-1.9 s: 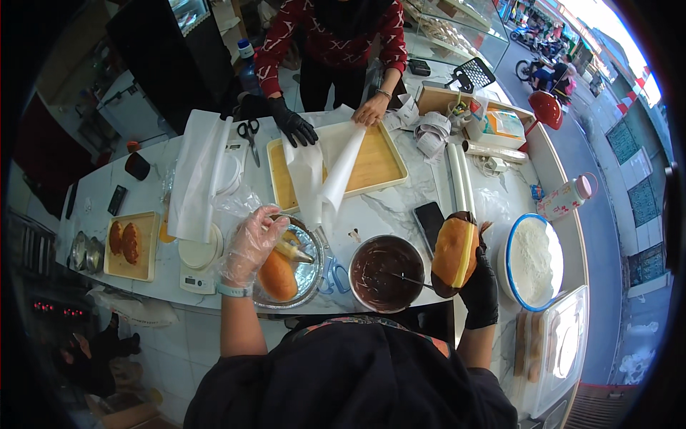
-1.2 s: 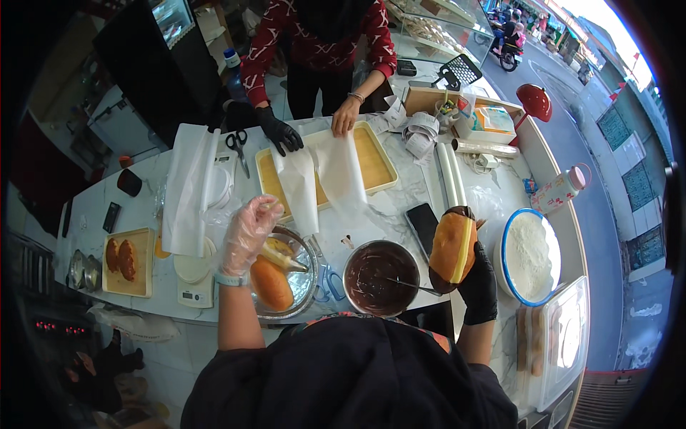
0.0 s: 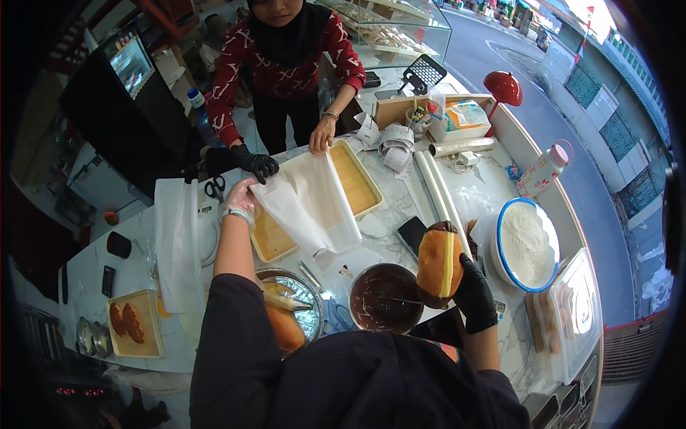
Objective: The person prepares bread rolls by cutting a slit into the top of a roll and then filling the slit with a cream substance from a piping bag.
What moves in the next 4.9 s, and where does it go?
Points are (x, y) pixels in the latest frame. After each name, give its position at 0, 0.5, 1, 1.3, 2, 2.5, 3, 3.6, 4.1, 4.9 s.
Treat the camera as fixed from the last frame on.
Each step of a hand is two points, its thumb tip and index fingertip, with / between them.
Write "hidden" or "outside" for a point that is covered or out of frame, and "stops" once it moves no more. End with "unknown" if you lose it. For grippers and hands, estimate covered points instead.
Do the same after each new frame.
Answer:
slit parchment paper sheet: (305, 204) (294, 194) (297, 195) (297, 198) (318, 226) stops
left hand: (253, 177)/(257, 177) (243, 174)/(250, 176) (237, 180)/(240, 182) (240, 184)/(242, 184) (274, 240)/(266, 210) (293, 275)/(275, 249) (288, 280)/(274, 263) (278, 265)/(265, 252) (272, 260)/(259, 250) (279, 246)/(269, 239)

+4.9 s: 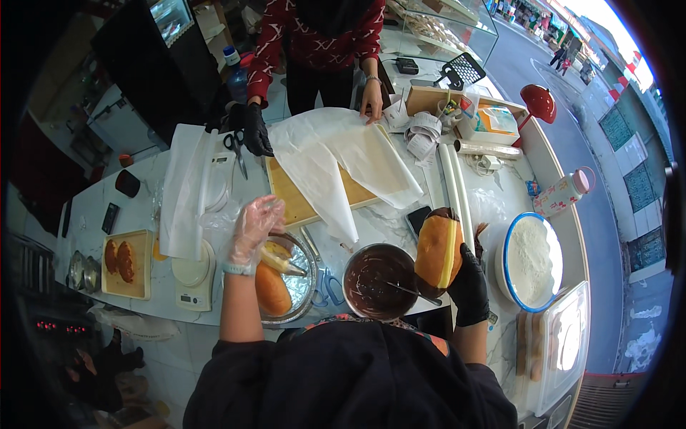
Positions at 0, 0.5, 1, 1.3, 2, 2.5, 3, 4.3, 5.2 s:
chocolate-dipped filled bread roll: hidden (445, 255) (442, 255) (443, 254) (444, 251) (427, 240) (396, 205) (429, 237) (438, 238)
left hand: (285, 205)/(277, 197) (323, 193)/(327, 191) (328, 198)/(331, 199) (326, 202)/(331, 203) (318, 187)/(325, 186) (314, 198)/(315, 194) (341, 183)/(336, 171) (290, 211)/(276, 202) (268, 210)/(256, 204)

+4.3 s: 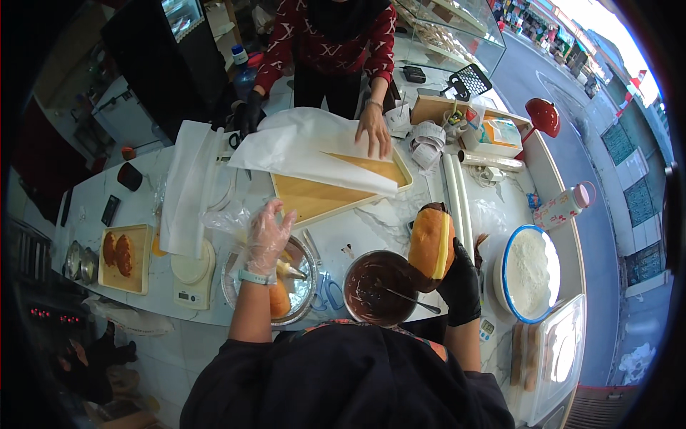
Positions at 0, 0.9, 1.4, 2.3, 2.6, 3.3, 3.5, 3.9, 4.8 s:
chocolate-dipped filled bread roll: (431, 246) (439, 247) (443, 256) (453, 290) (428, 326) (399, 387) (417, 387) (447, 371) (406, 331)
left hand: (293, 214)/(280, 204) (271, 212)/(259, 205) (272, 231)/(259, 224) (270, 290)/(258, 283) (232, 352)/(222, 345) (239, 386)/(230, 380) (260, 382)/(249, 376) (306, 381)/(294, 373) (242, 329)/(238, 324)
right hand: (458, 243)/(437, 231) (464, 246)/(445, 234) (470, 251)/(449, 240) (478, 286)/(455, 276) (456, 325)/(433, 313) (427, 386)/(401, 372) (445, 384)/(418, 374) (472, 367)/(450, 359) (435, 337)/(410, 315)

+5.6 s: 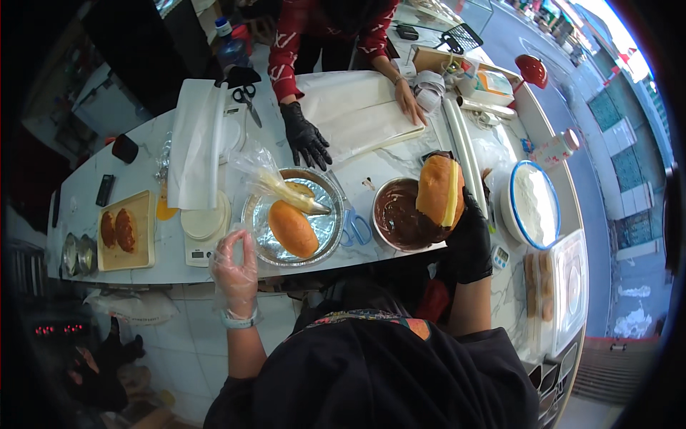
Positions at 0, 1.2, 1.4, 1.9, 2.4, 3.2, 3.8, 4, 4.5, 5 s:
chocolate-dipped filled bread roll: (441, 193) (379, 103) (334, 104) (321, 116) stops
metal spoon: (421, 214) (421, 214) (421, 214) (421, 214) (421, 214) (421, 214) (428, 228) (430, 217) (427, 217) (437, 209)
left hand: (248, 238)/(244, 234) (289, 210)/(277, 204) (254, 237)/(243, 231) (231, 261)/(222, 258) (230, 259)/(221, 256) (252, 225)/(245, 218) (294, 190)/(288, 186) (259, 183)/(254, 182) (264, 210)/(259, 210) (277, 201)/(270, 200)
right hand: (468, 192)/(448, 179) (392, 94)/(376, 96) (346, 91)/(334, 97) (331, 104)/(323, 109) (325, 107)/(321, 116) (420, 137)/(411, 136) (453, 234)/(454, 228) (454, 217)/(456, 208) (457, 209)/(448, 208) (464, 213)/(456, 209)

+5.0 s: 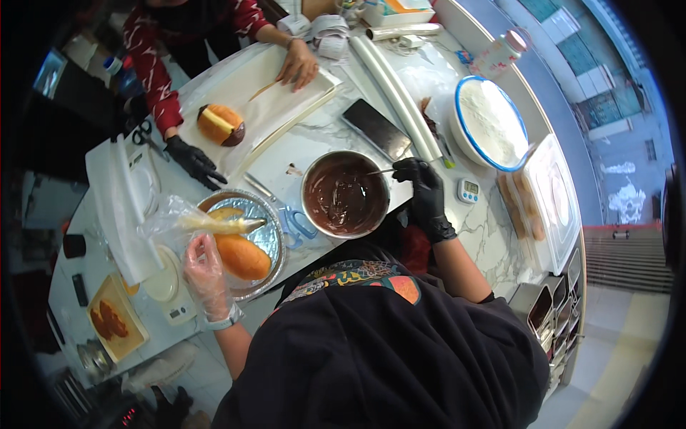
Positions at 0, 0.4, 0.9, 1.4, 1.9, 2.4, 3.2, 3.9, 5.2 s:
plain bread roll: (242, 256) (242, 256) (242, 256) (233, 243) (198, 280) (194, 271) (167, 261) (165, 260) (175, 254)
blue-handled scissors: (287, 212) (287, 212) (287, 212) (287, 212) (304, 204) (308, 227) (292, 263) (287, 260) (258, 244)
metal spoon: (377, 173) (381, 191) (376, 193) (369, 192) stops
left hand: (208, 238)/(204, 238) (214, 225)/(209, 223) (210, 256)/(205, 262) (248, 245)/(218, 245) (181, 291)/(191, 266) (171, 279)/(179, 248) (135, 276)/(140, 240) (133, 274)/(136, 236) (145, 264)/(159, 220)
right hand: (410, 165)/(400, 163) (401, 167)/(404, 162) (406, 181)/(407, 181) (386, 162)/(389, 149) (315, 233)/(318, 228) (313, 257)/(322, 253) (328, 292)/(313, 278) (322, 292)/(311, 277) (276, 287)/(280, 269)

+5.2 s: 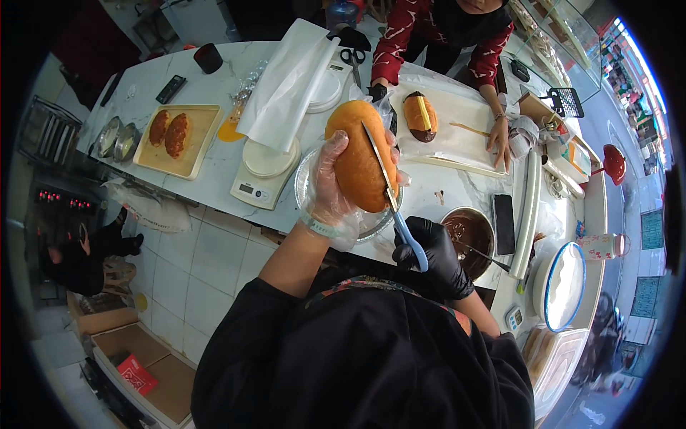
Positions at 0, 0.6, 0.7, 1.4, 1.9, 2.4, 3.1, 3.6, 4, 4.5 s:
plain bread roll: (362, 156) (361, 162) (358, 161) (338, 138) (345, 138) (340, 134) (347, 136) (353, 143) (347, 146) (348, 155)
blue-handled scissors: (398, 216) (398, 208) (398, 212) (418, 236) (412, 231) (406, 232) (386, 222) (384, 214) stops
left hand: (337, 132)/(379, 124) (348, 145)/(384, 133) (345, 143)/(377, 128) (305, 112)/(342, 100) (312, 114)/(349, 98) (308, 112)/(340, 93) (321, 118)/(347, 97) (334, 127)/(358, 105) (333, 156)/(337, 86) (344, 170)/(346, 102)
right hand: (391, 254)/(398, 246) (396, 246)/(399, 243) (398, 250)/(402, 244) (431, 274)/(442, 262) (418, 269)/(432, 257) (400, 274)/(424, 255) (374, 259)/(394, 242) (371, 251)/(395, 238) (372, 254)/(400, 239) (373, 249)/(393, 235)

